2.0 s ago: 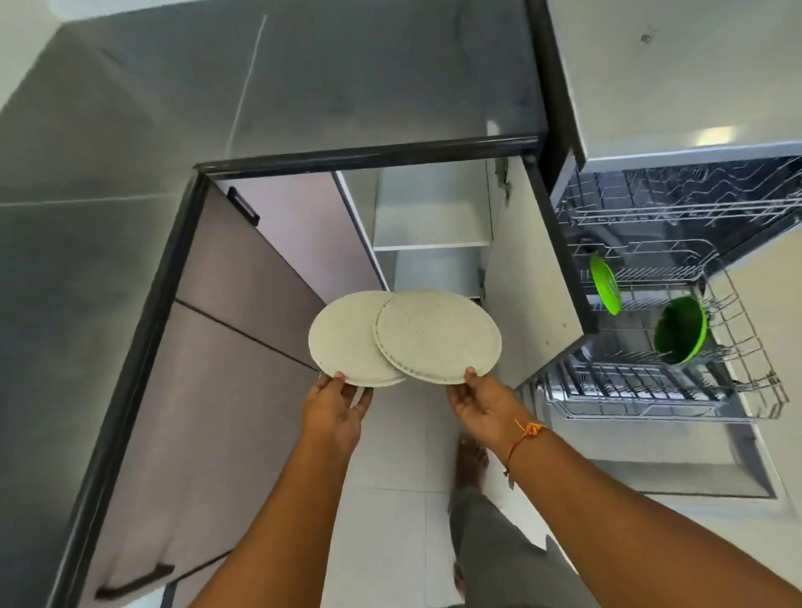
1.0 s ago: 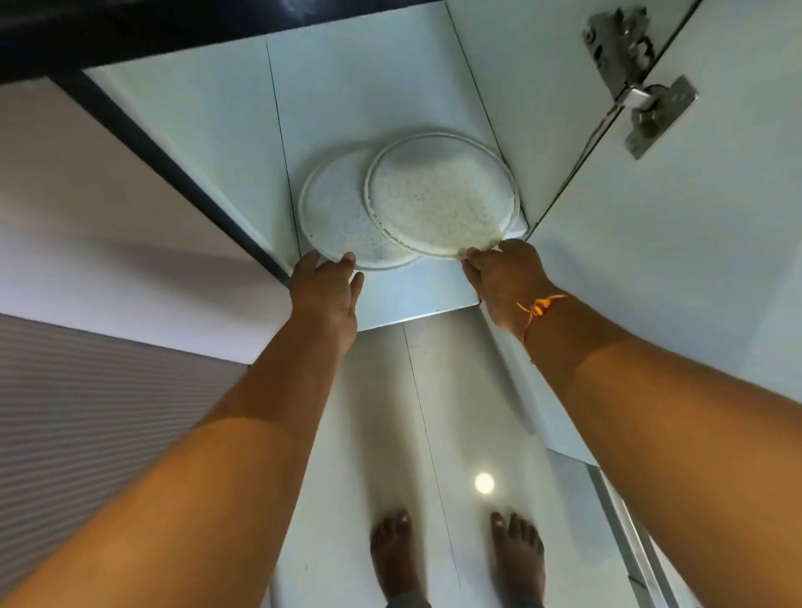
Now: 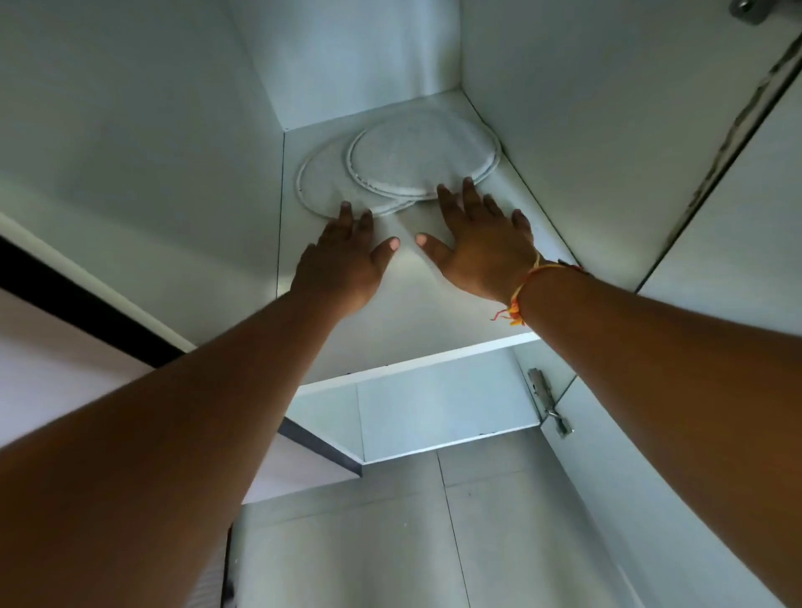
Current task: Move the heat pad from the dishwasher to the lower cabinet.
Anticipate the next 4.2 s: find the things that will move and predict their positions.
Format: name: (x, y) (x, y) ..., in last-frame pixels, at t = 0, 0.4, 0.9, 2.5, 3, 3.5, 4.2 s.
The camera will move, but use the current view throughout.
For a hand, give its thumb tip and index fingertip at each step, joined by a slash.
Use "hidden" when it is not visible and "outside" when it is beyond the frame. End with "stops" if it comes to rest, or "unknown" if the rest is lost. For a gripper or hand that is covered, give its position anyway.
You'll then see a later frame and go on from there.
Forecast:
white round plate: (347, 177) (334, 105) stops
white round plate: (424, 154) (441, 111) stops
left hand: (390, 242)/(365, 214) (443, 410)/(407, 372) unknown
right hand: (421, 239)/(443, 191) (477, 415)/(505, 351) unknown

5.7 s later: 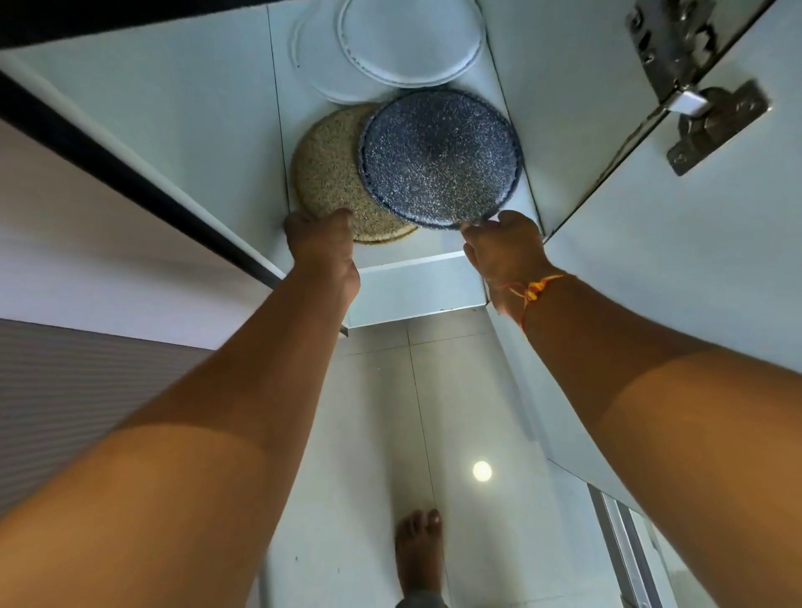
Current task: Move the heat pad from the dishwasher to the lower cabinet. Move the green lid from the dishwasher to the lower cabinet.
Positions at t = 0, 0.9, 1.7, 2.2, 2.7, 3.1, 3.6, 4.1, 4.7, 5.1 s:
green plastic lid: (717, 276) (717, 276) (717, 276) (727, 277) (688, 275) (785, 323) outside outside (361, 450) (379, 334)
green plastic lid: outside outside outside outside outside outside outside outside (471, 474) (446, 335)
left hand: (358, 217)/(321, 207) outside outside outside/(779, 310) (756, 275)/(718, 282) outside outside outside (343, 474)/(347, 466) (370, 346)/(373, 343)
right hand: (462, 228)/(471, 231) outside outside outside outside outside outside outside (519, 512)/(507, 494) (469, 354)/(464, 345)

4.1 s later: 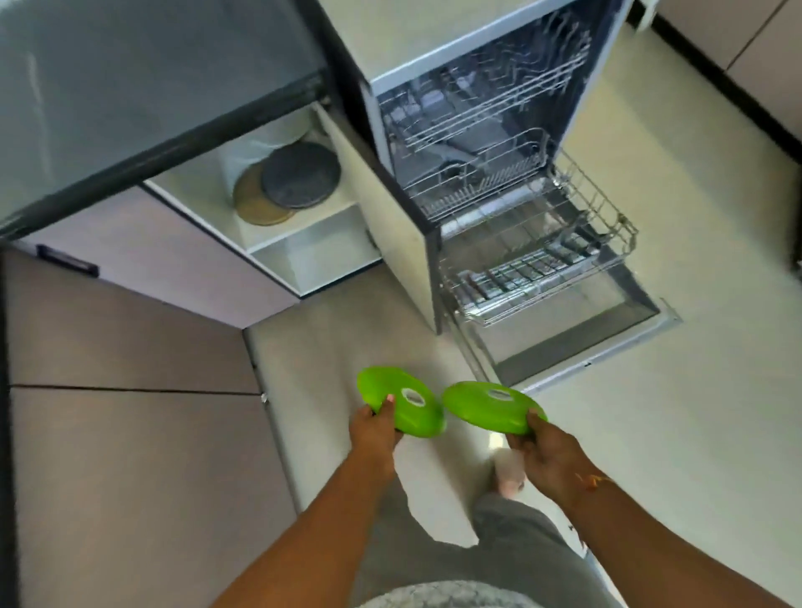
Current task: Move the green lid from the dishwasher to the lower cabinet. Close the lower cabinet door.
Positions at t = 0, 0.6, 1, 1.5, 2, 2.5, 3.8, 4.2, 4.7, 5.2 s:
green plastic lid: (401, 401) (288, 315) (311, 287) (316, 271) (317, 262) (315, 253) (299, 246) (299, 246) (299, 246) hidden
green plastic lid: (494, 407) (333, 306) (347, 275) (349, 255) (348, 244) (343, 238) (331, 231) (331, 231) (331, 231) hidden
cabinet door with black handle: (391, 223) (391, 223) (391, 223) (391, 223) (391, 223) (391, 223) (391, 223) (379, 211) (330, 215) (292, 206)
left hand: (393, 398)/(395, 399) (275, 316)/(280, 318) (304, 291)/(306, 290) (310, 277)/(311, 279) (321, 268)/(313, 269) (323, 270)/(316, 268) (332, 291)/(299, 261) (359, 295)/(324, 258) (248, 277)/(270, 290) (176, 225)/(186, 221)
right hand: (524, 412)/(515, 413) (347, 306)/(348, 306) (358, 278)/(355, 275) (358, 258)/(357, 257) (351, 257)/(357, 262) (349, 269)/(358, 251) (309, 240)/(334, 191) (372, 204)/(394, 197) (253, 240)/(268, 240) (197, 207)/(199, 201)

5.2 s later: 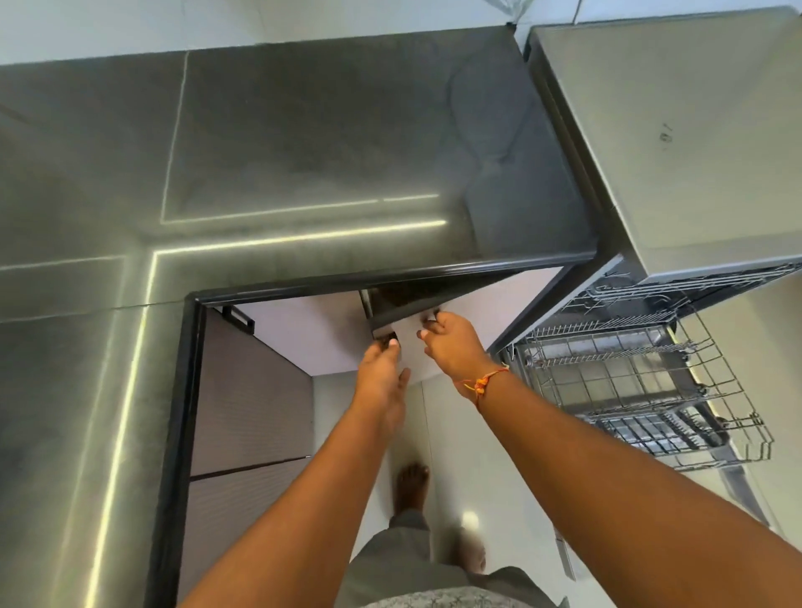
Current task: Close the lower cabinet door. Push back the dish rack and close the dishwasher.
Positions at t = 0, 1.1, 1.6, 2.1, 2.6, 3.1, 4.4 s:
cabinet door with black handle: (457, 313) (440, 308) stops
wire dish rack: (633, 389) (633, 389) (633, 389) (633, 389) (633, 389) (646, 383) (600, 300)
left hand: (395, 345)/(398, 336) (448, 369)/(413, 345) (663, 522)/(624, 515) (737, 528)/(719, 546) (694, 457)/(702, 487) (664, 450)/(651, 456) (610, 325)/(600, 326)
right hand: (421, 332)/(418, 320) (470, 354)/(493, 327) (721, 531)/(724, 527) outside (795, 465)/(760, 478) (719, 436)/(705, 454) (673, 370)/(657, 376)

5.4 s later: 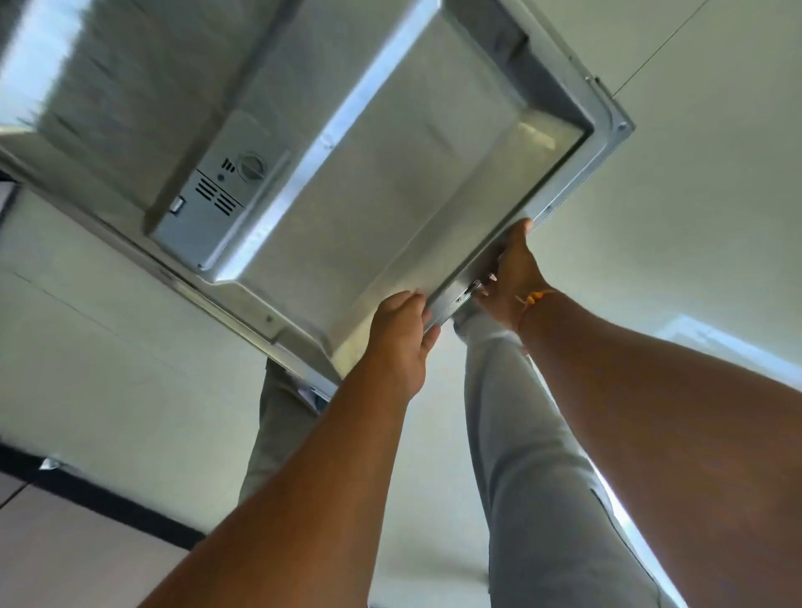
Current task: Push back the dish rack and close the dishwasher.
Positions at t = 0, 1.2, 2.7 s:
steel dishwasher door: (313, 157) outside hidden

